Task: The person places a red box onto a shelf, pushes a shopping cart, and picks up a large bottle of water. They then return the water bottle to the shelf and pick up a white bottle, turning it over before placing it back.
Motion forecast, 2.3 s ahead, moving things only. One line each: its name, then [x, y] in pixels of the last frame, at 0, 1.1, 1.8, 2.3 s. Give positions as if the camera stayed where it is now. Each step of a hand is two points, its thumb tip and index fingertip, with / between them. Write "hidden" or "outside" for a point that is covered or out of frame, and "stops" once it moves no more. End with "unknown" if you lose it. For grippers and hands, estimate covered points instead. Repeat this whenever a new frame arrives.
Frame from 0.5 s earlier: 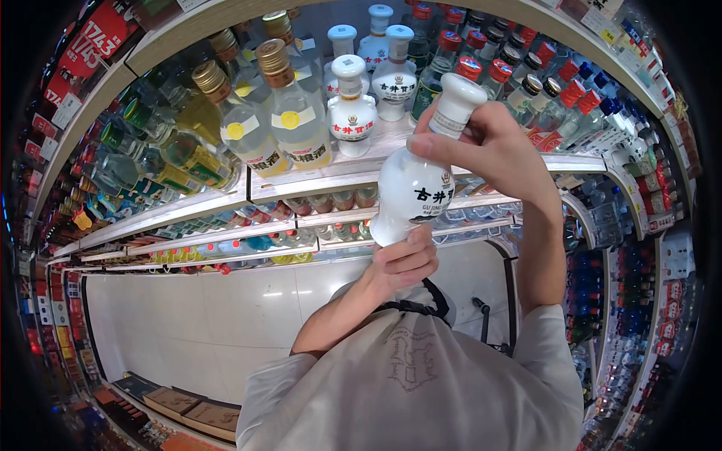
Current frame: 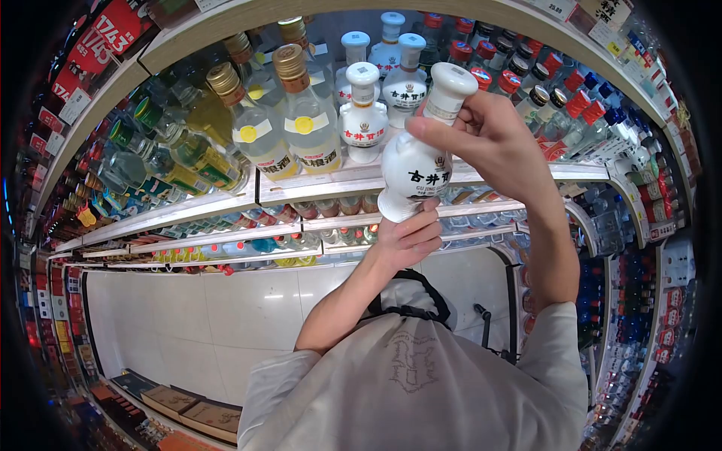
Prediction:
white ceramic liquor bottle with black lettering: [423, 154] [418, 113] [416, 119] [413, 122]
left hand: [408, 191]/[424, 205] [401, 205]/[461, 240] [400, 206]/[453, 236] [396, 204]/[448, 234]
right hand: [415, 129]/[444, 138] [410, 91]/[443, 93] [401, 102]/[437, 107] [398, 106]/[433, 111]

